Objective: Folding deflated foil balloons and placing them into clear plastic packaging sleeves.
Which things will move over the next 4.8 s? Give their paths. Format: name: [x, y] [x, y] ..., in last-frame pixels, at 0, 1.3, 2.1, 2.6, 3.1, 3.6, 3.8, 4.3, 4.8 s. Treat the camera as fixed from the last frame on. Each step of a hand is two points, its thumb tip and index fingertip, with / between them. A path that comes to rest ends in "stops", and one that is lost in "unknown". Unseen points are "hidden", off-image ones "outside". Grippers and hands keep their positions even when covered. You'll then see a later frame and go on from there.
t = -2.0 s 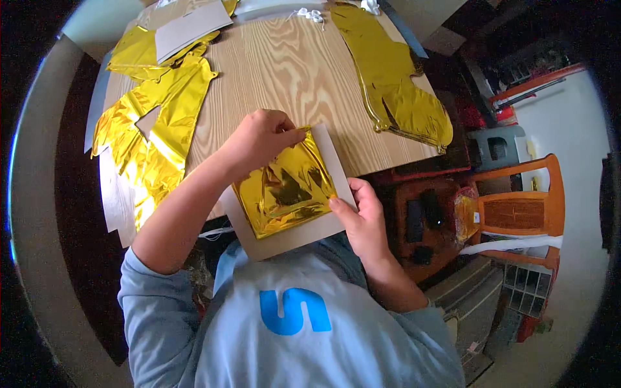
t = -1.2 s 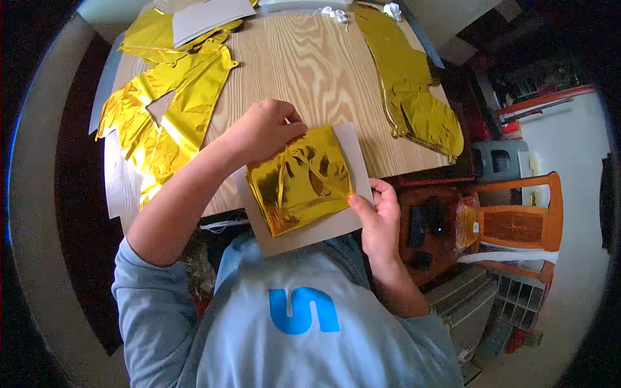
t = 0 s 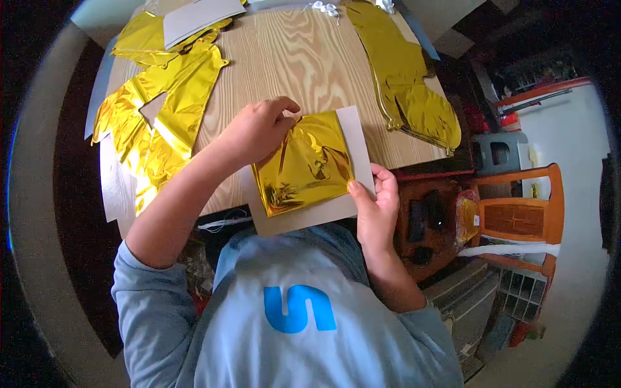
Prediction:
folded gold foil balloon: [303, 164] [293, 168] [292, 159] [290, 154] [293, 151] [302, 151] [303, 152] [301, 154] [298, 155]
grey cardboard backing card: [308, 173] [293, 171] stops
left hand: [290, 119]/[293, 108] [285, 156]/[290, 119] [245, 153]/[261, 120] [237, 147]/[248, 113] [260, 157]/[245, 134] [267, 159]/[255, 131] [266, 159]/[255, 131] [262, 154]/[258, 126] [259, 168]/[272, 137]
right hand: [353, 181]/[368, 164] [286, 159]/[302, 115] [313, 202]/[300, 177] [301, 181]/[295, 163] [302, 181]/[296, 161] [300, 189]/[290, 170] [291, 192]/[280, 172] [285, 205]/[274, 176] [281, 203]/[269, 179]

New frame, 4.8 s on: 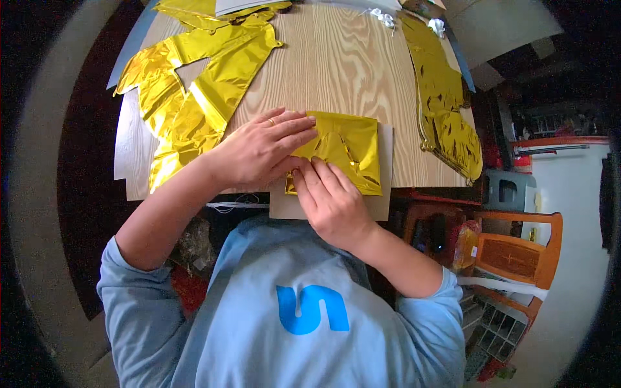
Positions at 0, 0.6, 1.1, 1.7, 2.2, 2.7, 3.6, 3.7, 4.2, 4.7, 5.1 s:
left hand: [293, 158]/[313, 129] [290, 146]/[303, 127] [293, 153]/[302, 123] [286, 165]/[299, 118] [296, 184]/[299, 117] [290, 182]/[291, 116] unknown
right hand: [309, 197]/[302, 171] [308, 200]/[301, 172] [306, 204]/[301, 174] [318, 248]/[325, 232] [312, 226]/[303, 240] [289, 226]/[295, 183] [351, 217]/[365, 183] [333, 225]/[348, 185] [307, 223]/[308, 185] [354, 208]/[359, 181] [269, 161]/[293, 110]

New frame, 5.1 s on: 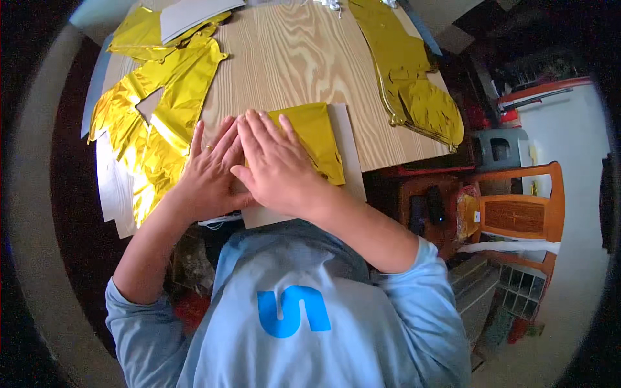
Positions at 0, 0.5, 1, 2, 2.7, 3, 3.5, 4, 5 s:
folded gold foil balloon: [306, 145] [287, 154] [293, 152] [276, 142] [281, 141] [289, 141] [284, 140] [280, 139] [290, 137]
left hand: [257, 197]/[247, 127] [263, 203]/[247, 126] [262, 205]/[244, 123] [280, 166]/[252, 103] [283, 172]/[260, 116] [290, 147]/[289, 101] [275, 162]/[262, 112] [289, 225]/[295, 167] [303, 148]/[272, 102]
right hand: [235, 174]/[247, 119] [290, 151]/[316, 104] [339, 132]/[362, 86] [272, 151]/[288, 95] [285, 139]/[298, 92] [287, 141]/[297, 92] [286, 139]/[302, 91] [288, 138]/[295, 95] [303, 130]/[313, 86]

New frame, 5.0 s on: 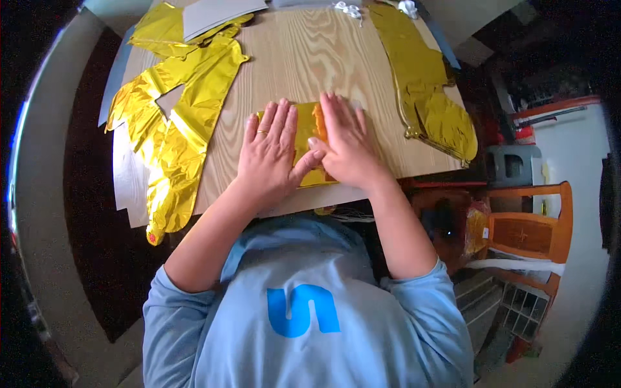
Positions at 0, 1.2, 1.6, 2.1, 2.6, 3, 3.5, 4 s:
folded gold foil balloon: [306, 144] [317, 152] [317, 148] [303, 144] [304, 148] stops
grey cardboard backing card: [310, 160] [420, 156] [344, 89] [305, 117] [299, 141] [300, 143] stops
left hand: [318, 156]/[291, 108] [323, 157]/[295, 109] [324, 157]/[296, 109] [284, 140]/[264, 98] [283, 157]/[268, 119] [277, 153]/[267, 122] [280, 157]/[269, 117] [286, 202]/[286, 148]
right hand: [319, 138]/[331, 95] [465, 185]/[459, 179] [384, 128]/[385, 130] [338, 116]/[341, 96] [327, 120]/[313, 97] [328, 117]/[318, 93] [356, 183]/[354, 166] [354, 182]/[348, 163]

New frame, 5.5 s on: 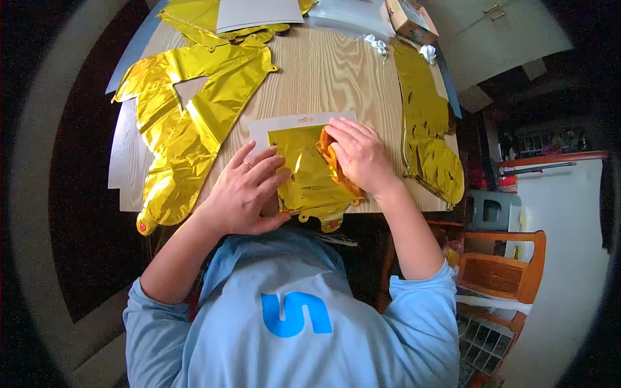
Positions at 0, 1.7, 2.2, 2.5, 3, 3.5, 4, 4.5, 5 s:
folded gold foil balloon: [310, 172] [318, 168] [325, 174] [323, 180] [326, 167] [337, 155] [324, 170] [329, 171] [330, 169]
left hand: [282, 216]/[291, 171] [291, 201]/[306, 174] [293, 197]/[308, 176] [280, 177]/[298, 163] [297, 133]/[299, 130] [298, 162]/[308, 151] [283, 195]/[302, 173] [287, 193]/[308, 174] [287, 193]/[308, 172]
right hand: [339, 147]/[331, 128] [351, 148]/[344, 128] [374, 151]/[367, 135] [370, 223]/[363, 211] [351, 204]/[346, 199] [361, 149]/[370, 141] [332, 312]/[324, 289] [382, 54]/[386, 59] [375, 58]/[378, 57]

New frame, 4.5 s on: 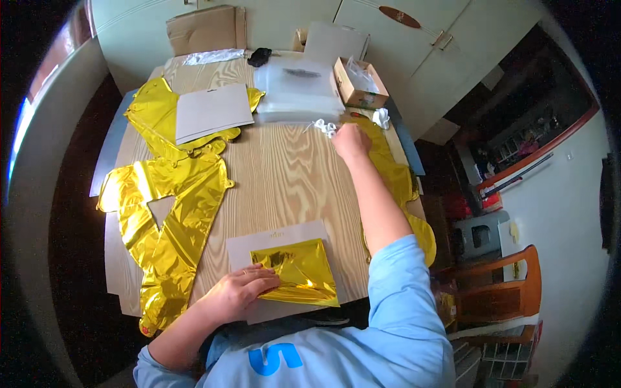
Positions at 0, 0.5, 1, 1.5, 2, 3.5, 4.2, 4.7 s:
small white ribbon bundle: [330, 130] [330, 136] [359, 302] hidden hidden hidden hidden hidden
left hand: [261, 298]/[276, 281] [262, 297]/[276, 279] [258, 278]/[267, 266] [264, 273]/[273, 262] [266, 299]/[280, 282] [287, 295]/[265, 246] [293, 286]/[272, 245] [293, 288]/[271, 246]
right hand: [335, 133]/[339, 137] [329, 138]/[332, 136] [365, 273]/[364, 271] [345, 281]/[340, 267] [306, 256]/[307, 232] [300, 255]/[297, 233] [327, 234]/[318, 220] [300, 248]/[299, 223]

